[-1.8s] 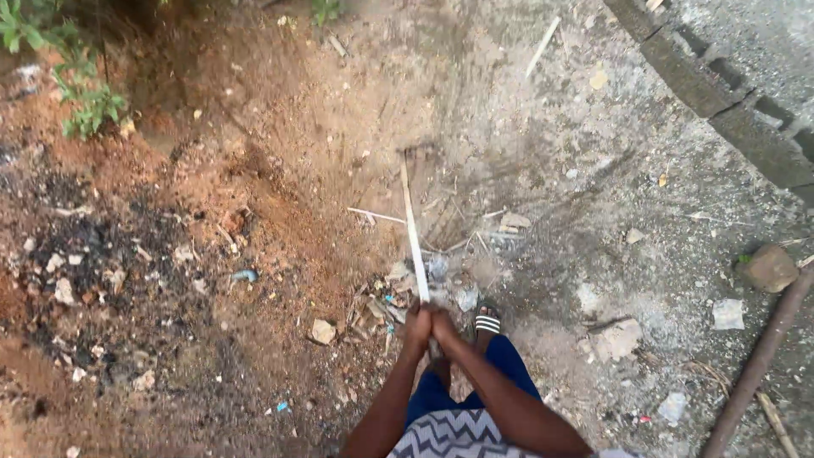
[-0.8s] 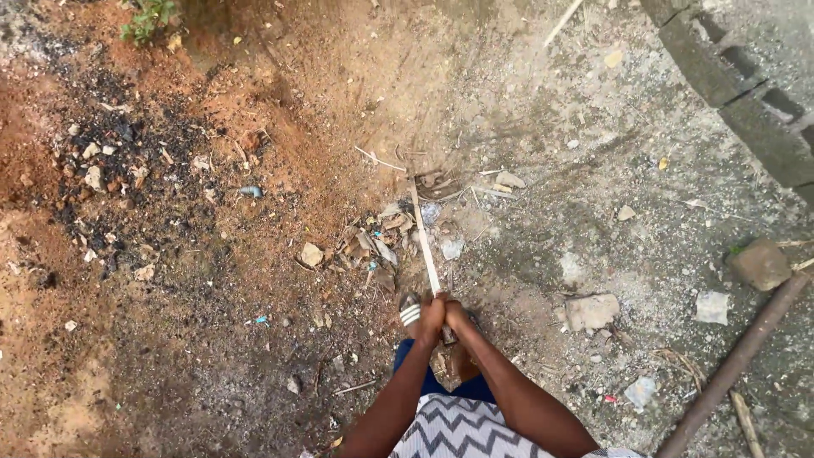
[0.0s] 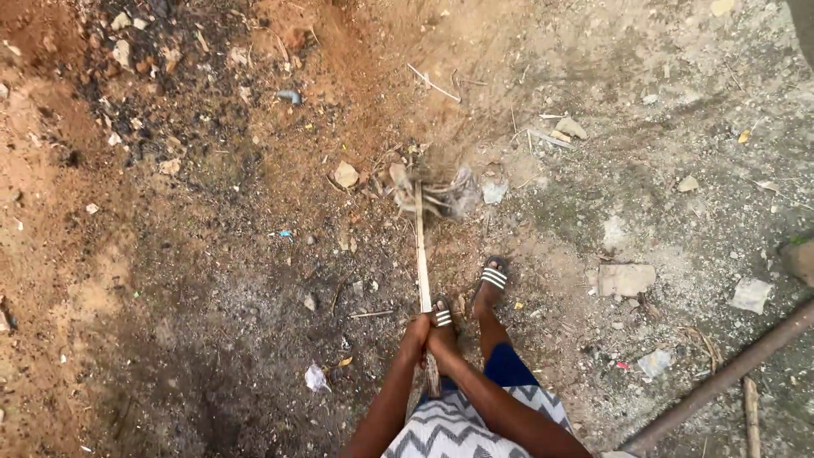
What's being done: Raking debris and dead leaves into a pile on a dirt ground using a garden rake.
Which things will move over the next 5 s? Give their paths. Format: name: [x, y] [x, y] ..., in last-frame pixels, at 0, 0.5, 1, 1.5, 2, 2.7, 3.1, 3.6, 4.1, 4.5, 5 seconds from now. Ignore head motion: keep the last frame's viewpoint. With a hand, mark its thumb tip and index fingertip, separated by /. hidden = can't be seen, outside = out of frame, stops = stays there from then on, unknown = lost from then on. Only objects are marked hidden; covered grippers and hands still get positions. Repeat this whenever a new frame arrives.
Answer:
wooden-handled garden rake: [422, 271] [425, 210] [378, 307] [342, 232] [400, 287] [501, 163] [437, 220] [476, 114] [447, 94] [499, 126] [471, 102]
pile of dead leaves and litter: [426, 193] [414, 214] [378, 247] [369, 248] [383, 240] [392, 206] stops
left hand: [433, 318]/[433, 332] [442, 261]/[435, 260] [402, 334]/[407, 343] [378, 283]/[380, 281] [423, 310]/[432, 319] [498, 219]/[486, 222] [449, 260]/[446, 271] [489, 166]/[468, 155] [464, 147]/[456, 133] [497, 180]/[486, 155] [457, 159]/[451, 140]
right hand: [424, 317]/[421, 327] [437, 252]/[433, 263] [392, 365]/[391, 380] [379, 276]/[378, 289] [424, 338]/[424, 357] [500, 212]/[492, 228] [437, 275]/[428, 290] [469, 181]/[462, 190] [455, 161]/[455, 171] [491, 198]/[483, 208] [449, 169]/[438, 172]

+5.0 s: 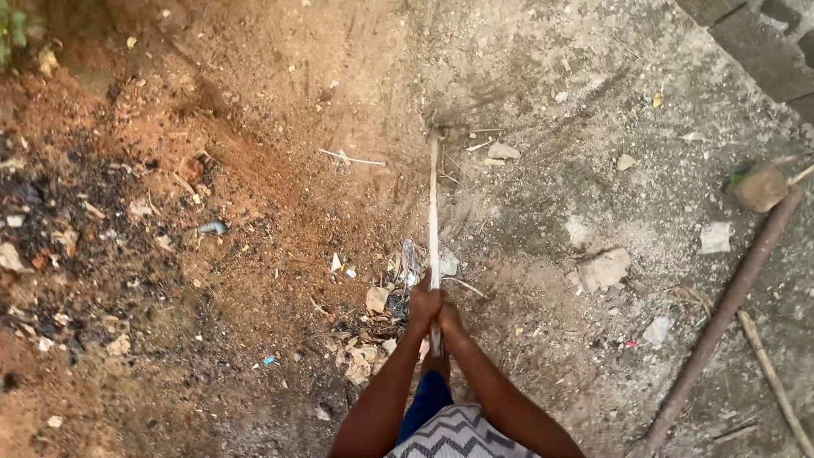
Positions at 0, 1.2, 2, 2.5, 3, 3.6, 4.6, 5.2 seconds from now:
wooden-handled garden rake: [434, 229] [435, 362] [444, 361] [394, 362] [400, 369] [434, 322] [348, 362] outside
pile of dead leaves and litter: [384, 318] [408, 341] [399, 343] [377, 385] [377, 385] [377, 385] [377, 385] outside
left hand: [441, 293]/[427, 270] [440, 401]/[438, 397] [441, 394]/[440, 387] [407, 437]/[399, 415] [433, 454]/[411, 425] [456, 374]/[441, 350] [386, 401]/[386, 394] outside
right hand: [434, 298]/[425, 304] [452, 411]/[447, 429] [436, 423]/[431, 437] [405, 438]/[400, 448] [439, 448]/outside [455, 379]/[451, 397] [392, 424]/[390, 439] outside

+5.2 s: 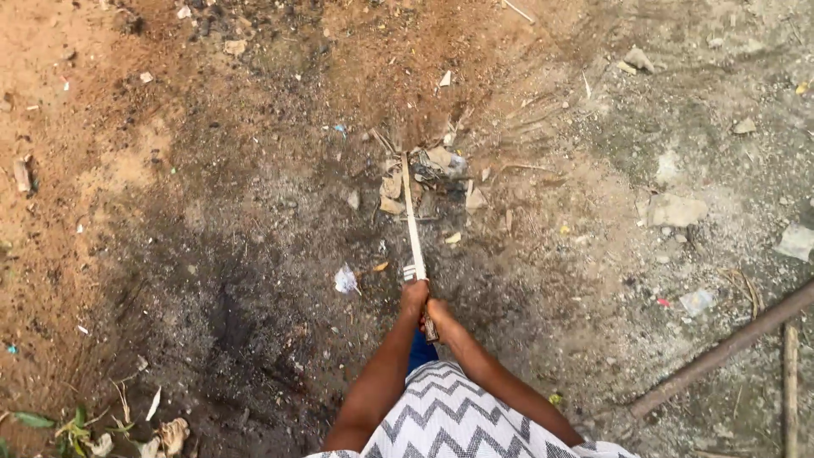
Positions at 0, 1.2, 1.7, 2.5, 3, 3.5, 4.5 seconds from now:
wooden-handled garden rake: [413, 233] [432, 127] [408, 211] [401, 241] [464, 184] [542, 63] [527, 149]
pile of dead leaves and litter: [420, 181] [407, 150] [413, 153] [402, 180] [416, 174] stops
left hand: [424, 277]/[422, 281] [431, 209]/[425, 204] [419, 228]/[421, 242] [416, 259]/[413, 267] [468, 231]/[464, 245] [539, 121]/[528, 118] [522, 190]/[514, 202]
right hand: [424, 292]/[419, 305] [437, 179]/[433, 191] [415, 260]/[409, 275] [403, 288]/[397, 308] [456, 242]/[448, 255] [525, 129]/[514, 135] [504, 202]/[494, 211]

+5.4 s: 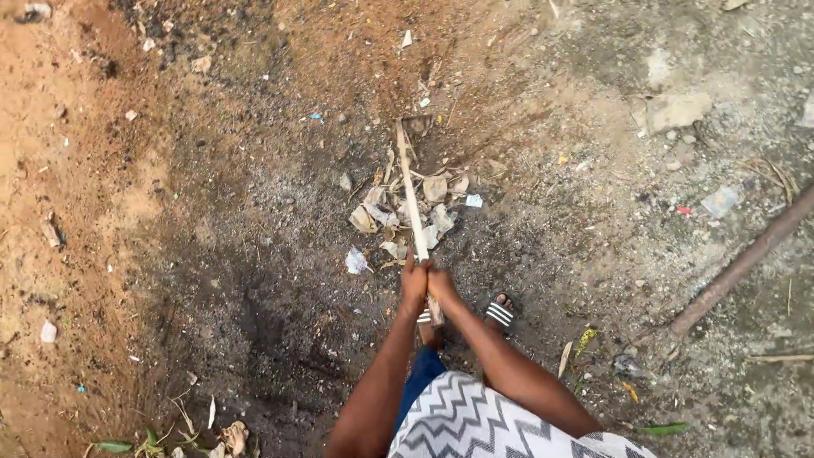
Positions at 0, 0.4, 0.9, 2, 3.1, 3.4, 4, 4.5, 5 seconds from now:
wooden-handled garden rake: [413, 210] [419, 232] [407, 210] [455, 323] [410, 206] [425, 266] [464, 220] [488, 235] [490, 243]
pile of dead leaves and litter: [407, 212] [401, 191] [410, 213] [443, 264] [392, 228] [398, 217] [428, 221] stops
left hand: [427, 260]/[413, 247] [437, 291]/[431, 274] [431, 263]/[422, 247] [470, 346]/[477, 359] [435, 256]/[424, 237] [441, 314]/[432, 286] [467, 273]/[465, 250] [498, 306]/[489, 279] [497, 296]/[494, 301]
right hand: [422, 269]/[421, 277] [435, 297]/[431, 310] [431, 273]/[431, 282] [460, 337]/[464, 351] [435, 263]/[435, 278] [454, 328]/[451, 344] [467, 278]/[459, 293] [503, 312]/[493, 328] [487, 308]/[476, 320]

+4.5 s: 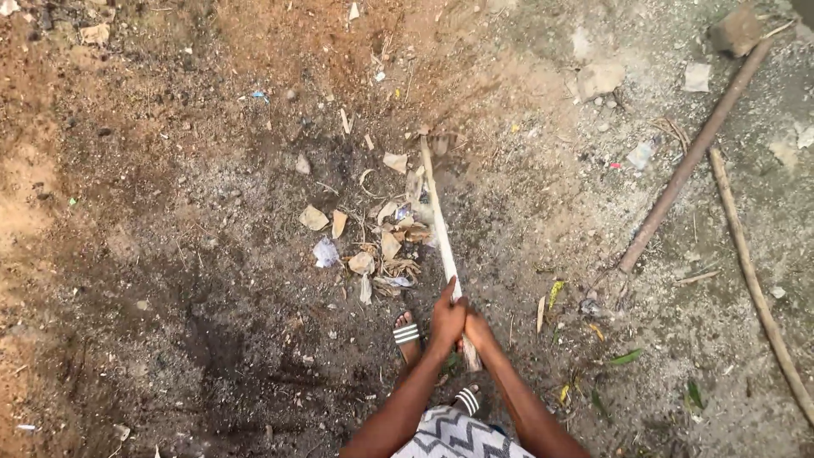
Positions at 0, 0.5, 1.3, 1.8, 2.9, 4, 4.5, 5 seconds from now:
wooden-handled garden rake: [443, 237] [442, 245] [362, 190] [362, 278] [392, 288] [340, 119] [392, 221] [420, 165]
pile of dead leaves and litter: [384, 232] [384, 232] [384, 232] [361, 216] [372, 248] [363, 186] [362, 192] [363, 200]
left hand: [464, 299]/[451, 276] [454, 293]/[451, 299] [401, 248]/[390, 242] [391, 309]/[383, 297] [451, 317]/[415, 309] [384, 164]/[356, 154] [431, 269]/[398, 247] [434, 217]/[423, 199]
right hand: [462, 308]/[455, 325] [447, 307]/[438, 320] [393, 237]/[388, 249] [396, 330]/[395, 349] [444, 323]/[442, 330] [383, 180]/[381, 192] [436, 303]/[433, 316] [425, 223]/[418, 233]

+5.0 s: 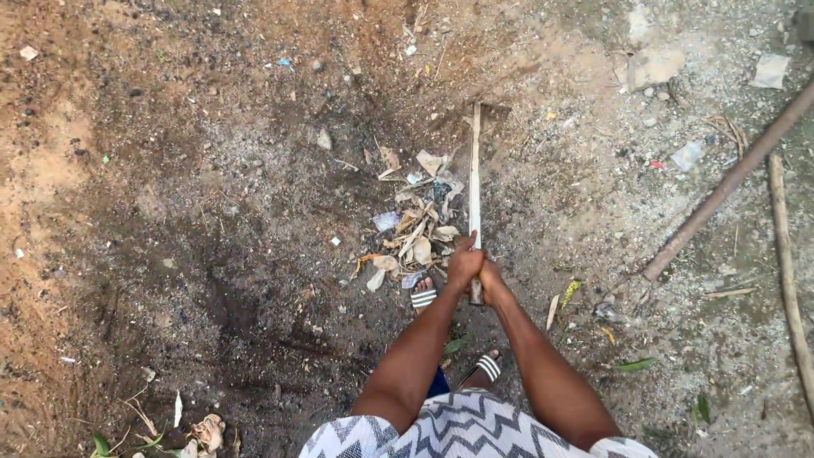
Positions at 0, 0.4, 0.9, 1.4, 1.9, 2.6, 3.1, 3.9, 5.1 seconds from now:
wooden-handled garden rake: [474, 195] [423, 266] [377, 329] [386, 225] [394, 292] [413, 247] [443, 287] [377, 338] [338, 346]
pile of dead leaves and litter: [413, 226] [415, 260] [418, 306] [399, 315] [399, 315] [399, 315] [399, 315] [399, 335] [333, 371]
left hand: [484, 254]/[474, 231] [425, 325]/[419, 313] [390, 372]/[383, 357] [409, 288]/[405, 278] [413, 328]/[411, 342] [422, 308]/[422, 306] [465, 329]/[459, 328] [392, 387]/[382, 368] [354, 421]/[350, 402]
right hand: [472, 254]/[464, 261] [416, 324]/[406, 337] [373, 370]/[374, 389] [400, 275]/[395, 285] [411, 361]/[407, 384] [419, 307]/[414, 316] [459, 362]/[451, 379] [393, 386]/[387, 395] [354, 413]/[353, 413]

